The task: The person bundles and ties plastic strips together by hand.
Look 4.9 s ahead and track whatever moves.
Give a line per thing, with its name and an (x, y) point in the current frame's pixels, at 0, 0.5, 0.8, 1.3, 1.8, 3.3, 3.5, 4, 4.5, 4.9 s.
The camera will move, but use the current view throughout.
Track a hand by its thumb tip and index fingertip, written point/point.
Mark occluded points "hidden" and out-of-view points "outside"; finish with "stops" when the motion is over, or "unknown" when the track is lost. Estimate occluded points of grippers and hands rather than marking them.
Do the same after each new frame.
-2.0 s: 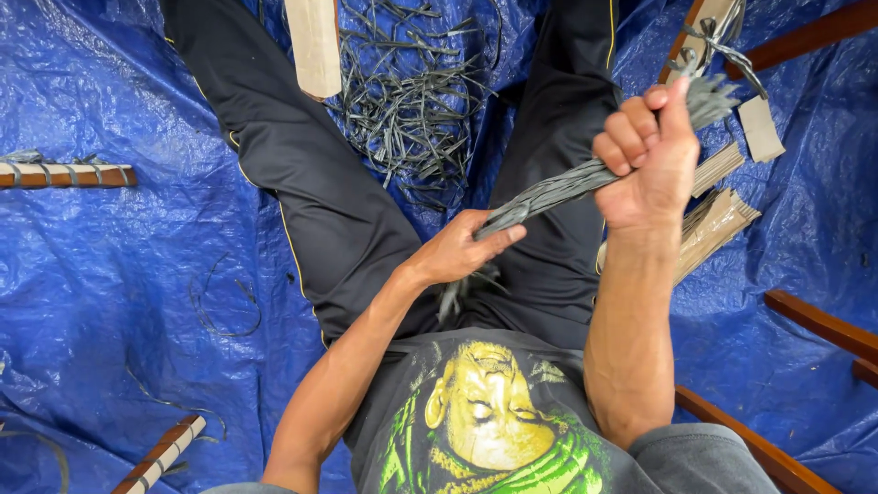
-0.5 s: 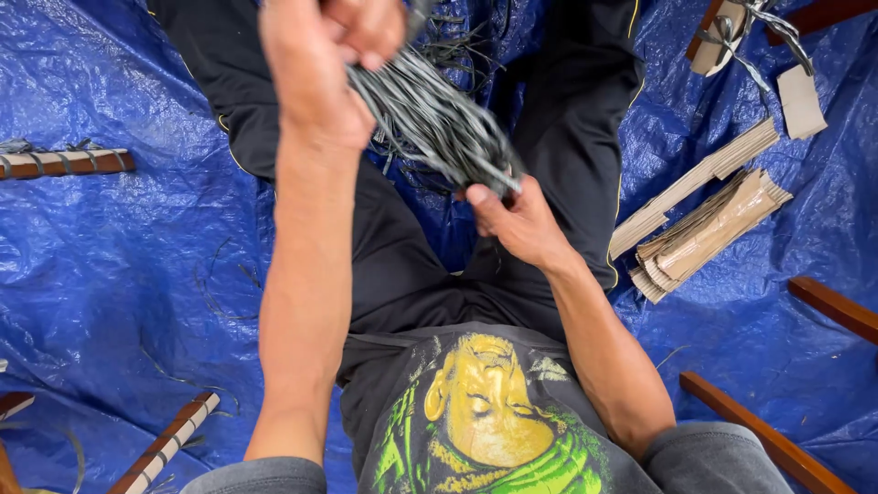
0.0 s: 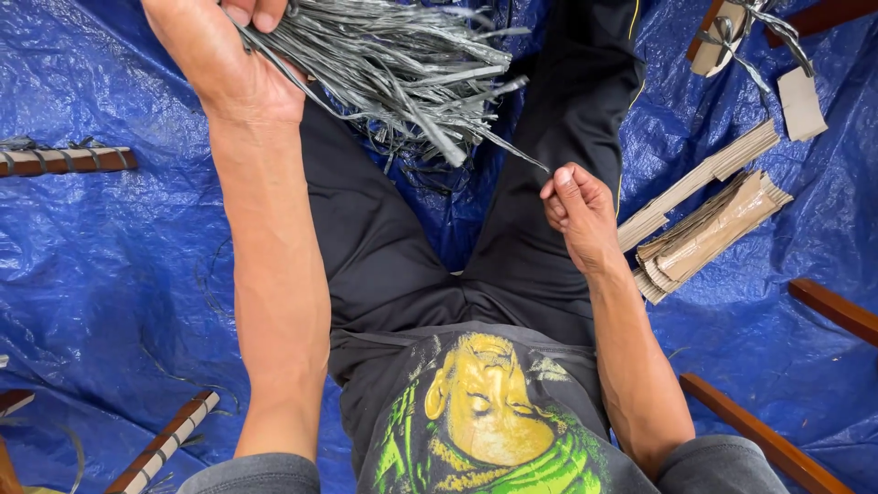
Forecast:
bundle of gray plastic strips: (336, 44) (243, 22) (246, 24) (259, 53) (318, 71) (457, 125) (466, 122) (483, 121) (498, 124) (493, 123)
long gray plastic tying strip: (510, 148) (568, 135) (575, 137) (567, 108) (524, 220) hidden hidden hidden hidden hidden
left hand: outside/(216, 6) outside outside/(122, 19) outside/(183, 43) (251, 54)/(317, 76) (400, 94)/(441, 117) (417, 87)/(458, 112) (454, 86)/(484, 100) (500, 110)/(504, 123) (501, 103)/(491, 119)
right hand: (563, 171)/(550, 194) (680, 188)/(666, 209) (652, 211)/(655, 211) (551, 131)/(571, 109) (495, 169)/(494, 176) (476, 176)/(468, 165) (483, 183)/(474, 156) (484, 164)/(480, 150) (525, 129)/(505, 119) (499, 181)/(499, 114)

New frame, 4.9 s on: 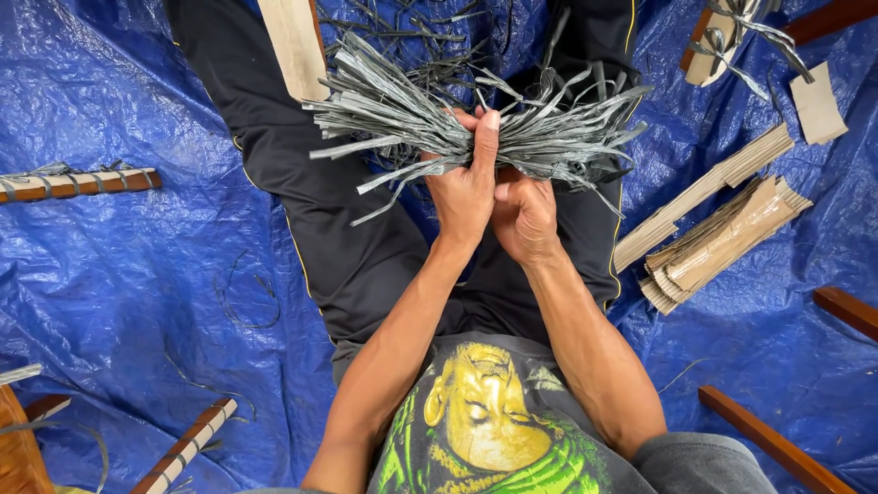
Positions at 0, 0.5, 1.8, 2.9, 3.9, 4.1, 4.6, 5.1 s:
bundle of gray plastic strips: (487, 137) (494, 141) (495, 140) (462, 125) (468, 142) (469, 142) (469, 149) (463, 149)
left hand: (493, 118)/(485, 133) (494, 134)/(489, 138) (493, 124)/(493, 115) (461, 113)/(458, 110) (469, 162)/(472, 164) (473, 164)/(472, 160) (483, 165)/(481, 158) (462, 146)/(464, 138)
right hand: (495, 193)/(493, 128) (515, 135)/(493, 125) (512, 132)/(510, 140) (482, 166)/(471, 171) (503, 131)/(501, 129) (498, 118)/(495, 117) (492, 123)/(487, 111) (467, 170)/(477, 153)

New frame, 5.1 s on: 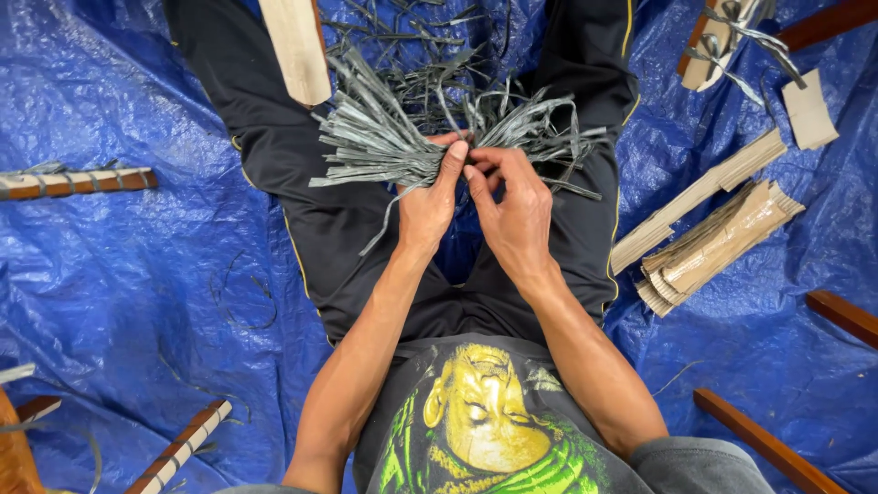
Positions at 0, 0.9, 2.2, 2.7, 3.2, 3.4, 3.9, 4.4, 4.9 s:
long gray plastic tying strip: (469, 151) (471, 146) (479, 142) (489, 144) (492, 146) (489, 143) (489, 144) (482, 156) (482, 161)
left hand: (462, 145)/(465, 137) (463, 150)/(461, 141) (467, 152)/(463, 142) (474, 157)/(475, 144) (479, 167)/(481, 151) (475, 163)/(478, 147) (472, 151)/(475, 147) (474, 153)/(483, 146) (477, 161)/(479, 154)
right hand: (467, 170)/(477, 152) (478, 155)/(485, 149) (488, 146)/(490, 126) (494, 144)/(498, 137) (490, 146)/(492, 131) (486, 148)/(483, 137) (500, 143)/(491, 144) (494, 154)/(490, 158) (487, 166)/(489, 159)

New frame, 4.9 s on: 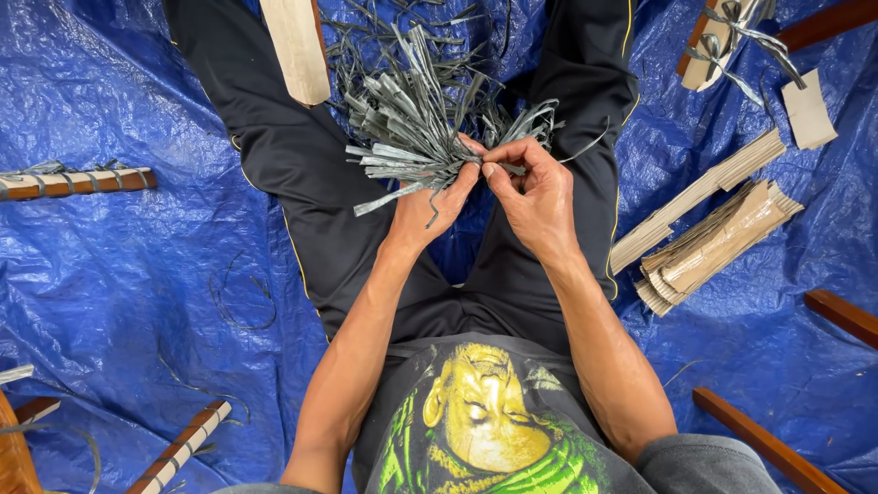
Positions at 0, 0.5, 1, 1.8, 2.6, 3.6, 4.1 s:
long gray plastic tying strip: (481, 161) (483, 165) (492, 167) (492, 165) (484, 167) (468, 179) (463, 186)
left hand: (477, 161)/(479, 153) (477, 164)/(482, 156) (488, 159)/(488, 159) (486, 154)/(490, 154) (468, 152)/(468, 146) (459, 156)/(458, 148) (442, 142)/(440, 132)
right hand: (487, 166)/(489, 159) (490, 167)/(487, 167) (496, 166)/(501, 157) (497, 158)/(510, 158) (491, 170)/(505, 169) (482, 183)/(493, 183) (473, 191)/(484, 194)

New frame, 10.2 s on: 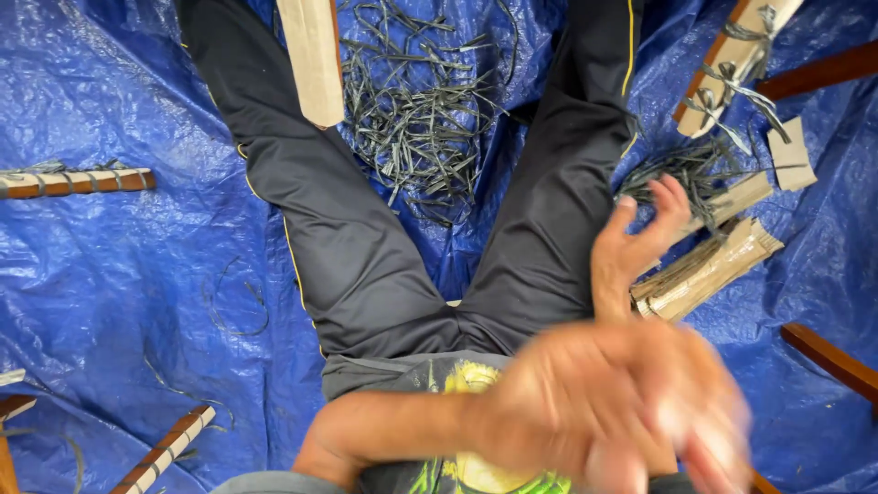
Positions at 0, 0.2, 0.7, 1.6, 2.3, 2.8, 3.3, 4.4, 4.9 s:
single gray plastic strip: hidden hidden (494, 138) (469, 150) (470, 151) (464, 166) (478, 149) (522, 103) (514, 123)
single gray plastic strip: hidden hidden hidden hidden hidden hidden hidden (441, 112) (470, 179)
left hand: (617, 465)/(660, 442) (490, 222)/(492, 223) (390, 162)/(387, 162) (445, 190)/(456, 184) (493, 227)/(500, 231) (460, 167)/(465, 164) (489, 191)/(485, 190) (433, 150)/(439, 136) (451, 211)/(460, 201)
right hand: (627, 199)/(651, 183) (512, 149)/(526, 125) (496, 151)/(505, 138) (471, 163)/(466, 164) (474, 165)/(478, 163) (460, 187)/(458, 183) (487, 151)/(478, 144) (519, 117)/(502, 136) (514, 122)/(488, 124)

